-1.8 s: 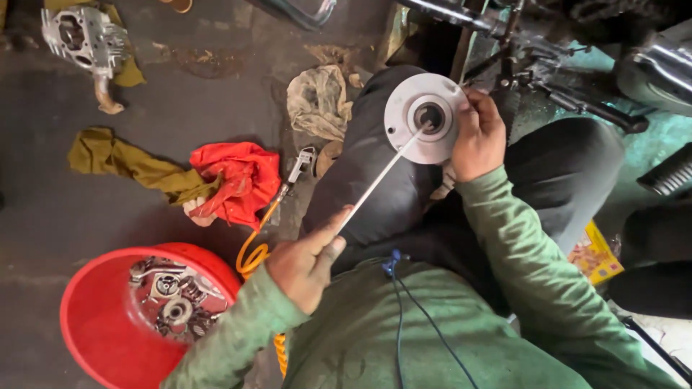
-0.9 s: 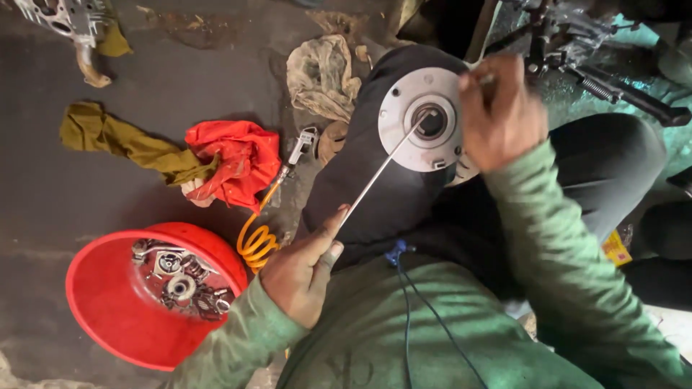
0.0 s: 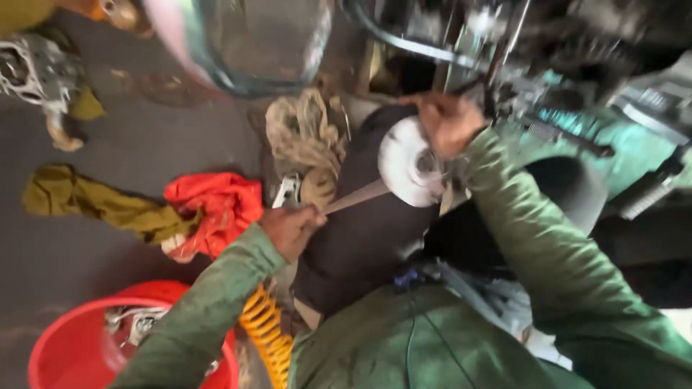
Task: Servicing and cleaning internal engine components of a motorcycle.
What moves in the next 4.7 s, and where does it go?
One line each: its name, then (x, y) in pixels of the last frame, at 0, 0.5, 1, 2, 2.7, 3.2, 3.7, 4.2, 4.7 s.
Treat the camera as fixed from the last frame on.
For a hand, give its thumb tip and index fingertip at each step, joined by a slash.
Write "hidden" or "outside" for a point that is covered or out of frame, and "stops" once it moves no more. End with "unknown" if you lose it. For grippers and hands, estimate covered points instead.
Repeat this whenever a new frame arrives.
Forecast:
round silver metal plate with center hole: (417, 162) (425, 147) (449, 166) (485, 132) (467, 147) (470, 151) (463, 153) (467, 151) (470, 159)
long screwdriver with green handle: (337, 205) (306, 185) (253, 176) (259, 158) stops
dirty beige rag: (304, 131) (304, 131) (304, 131) (304, 131) (400, 121) (472, 123) (428, 132) (465, 146) (468, 133)
left hand: (324, 222)/(316, 221) (301, 211)/(299, 210) (250, 196)/(241, 201) (294, 147)/(271, 118) (407, 155)/(412, 117) (476, 152)/(488, 147) (445, 156)/(433, 138) (465, 170)/(479, 144) (471, 171)/(509, 152)
right hand: (425, 107)/(420, 109) (449, 87)/(444, 102) (492, 127)/(478, 141) (536, 124)/(519, 137) (541, 134)/(498, 115) (511, 144)/(494, 150) (508, 143)/(494, 156) (514, 140)/(495, 158) (515, 151)/(498, 170)

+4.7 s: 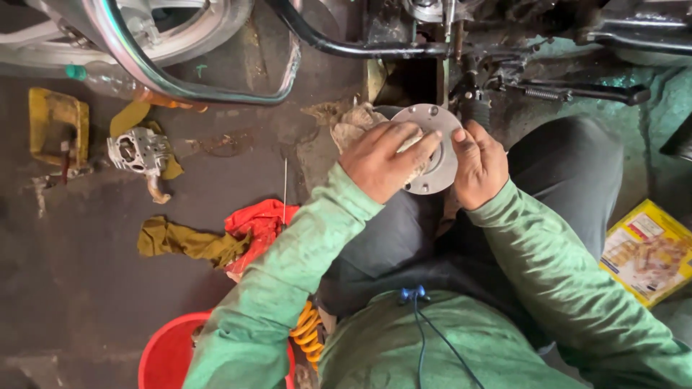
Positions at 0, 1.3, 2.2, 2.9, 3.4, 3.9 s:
round silver metal plate with center hole: (425, 149) (409, 143) (410, 144) (423, 147) stops
dirty beige rag: (373, 132) (343, 132) (371, 121) (378, 145) (379, 131) (373, 129)
left hand: (415, 160)/(434, 134) (398, 138)/(385, 136) (399, 163)/(410, 144) (395, 145)/(391, 143) (416, 157)/(420, 133) (399, 171)/(411, 139)
right hand: (459, 129)/(459, 151) (443, 140)/(437, 143) (437, 146)/(437, 149) (450, 143)/(445, 144) (449, 141)/(452, 150) (449, 145)/(446, 147)

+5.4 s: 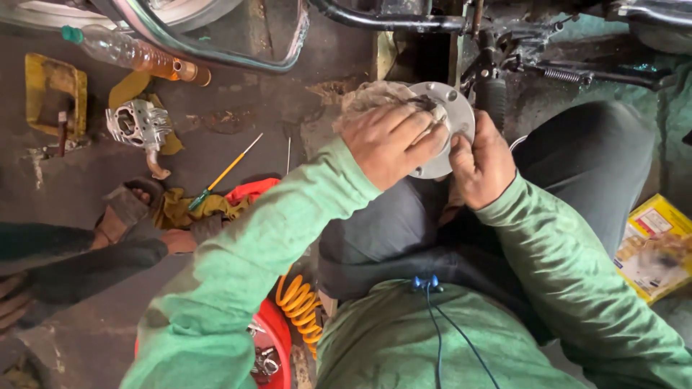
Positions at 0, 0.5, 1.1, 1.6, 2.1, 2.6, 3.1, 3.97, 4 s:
round silver metal plate with center hole: (430, 130) (430, 129) (430, 116) (431, 122) (426, 119) (433, 120) (428, 127) (429, 117) (434, 115)
dirty beige rag: (387, 106) (384, 105) (353, 140) (395, 118) (388, 118) (391, 127) (393, 130) (405, 126) (409, 124)
left hand: (427, 144)/(441, 125) (419, 127)/(419, 119) (337, 160)/(343, 148) (423, 149)/(413, 127) (426, 158)/(410, 151) (429, 156)/(427, 128) (423, 146)/(419, 134) (416, 142)/(421, 128) (418, 139)/(422, 125)
right hand: (457, 138)/(453, 114) (451, 152)/(455, 137) (459, 127)/(451, 117) (460, 136)/(454, 93) (453, 132)/(450, 108) (462, 136)/(453, 108) (458, 142)/(457, 103) (459, 127)/(452, 99) (460, 127)/(453, 99)

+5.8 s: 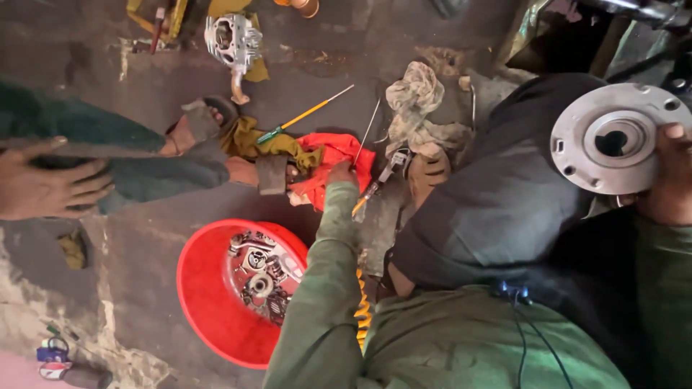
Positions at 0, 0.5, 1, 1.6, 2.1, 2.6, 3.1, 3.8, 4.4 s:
round silver metal plate with center hole: (619, 138) (563, 129) (570, 123) (559, 129) (592, 137) (587, 145) (587, 144) (570, 147) (571, 147)
long screwdriver with green handle: (360, 148) hidden hidden hidden (398, 230) (495, 282) (440, 153) (603, 231) (586, 228)
left hand: (355, 168)/(349, 154) (417, 163)/(412, 134) unknown
right hand: (675, 132)/(667, 125) (564, 181)/(608, 130) (620, 115)/(592, 114) (591, 140)/(595, 123) (659, 120)/(623, 122) (645, 126)/(611, 135) (637, 133)/(619, 131) (621, 130)/(598, 133) (627, 134)/(600, 132)

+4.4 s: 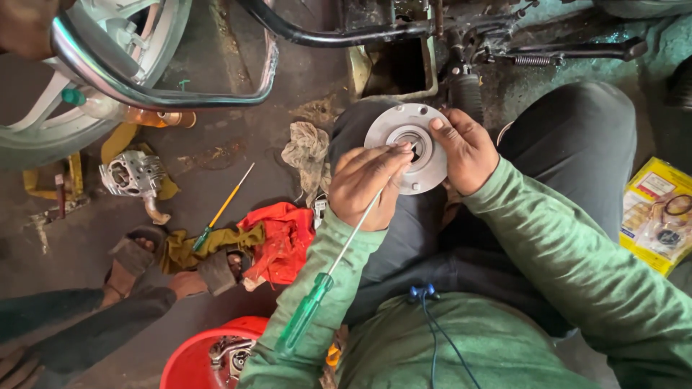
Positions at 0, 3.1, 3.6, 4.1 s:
round silver metal plate with center hole: (409, 148) (387, 133) (387, 142) (365, 160)
right hand: (436, 122)/(422, 127) (406, 120)/(411, 124) (404, 130)/(409, 131) (385, 144)/(387, 141)

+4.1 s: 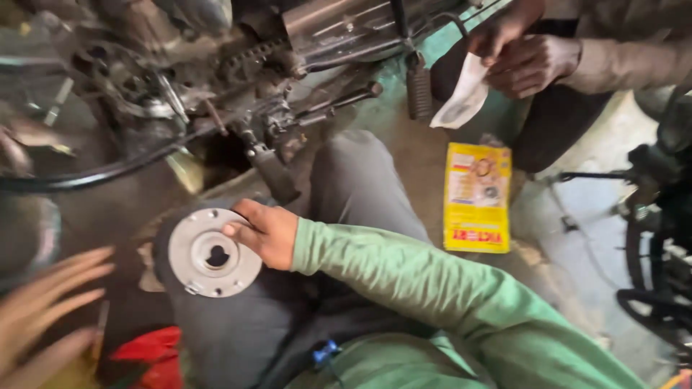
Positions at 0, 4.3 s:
right hand: (227, 230)/(233, 223) (579, 96)/(577, 87)

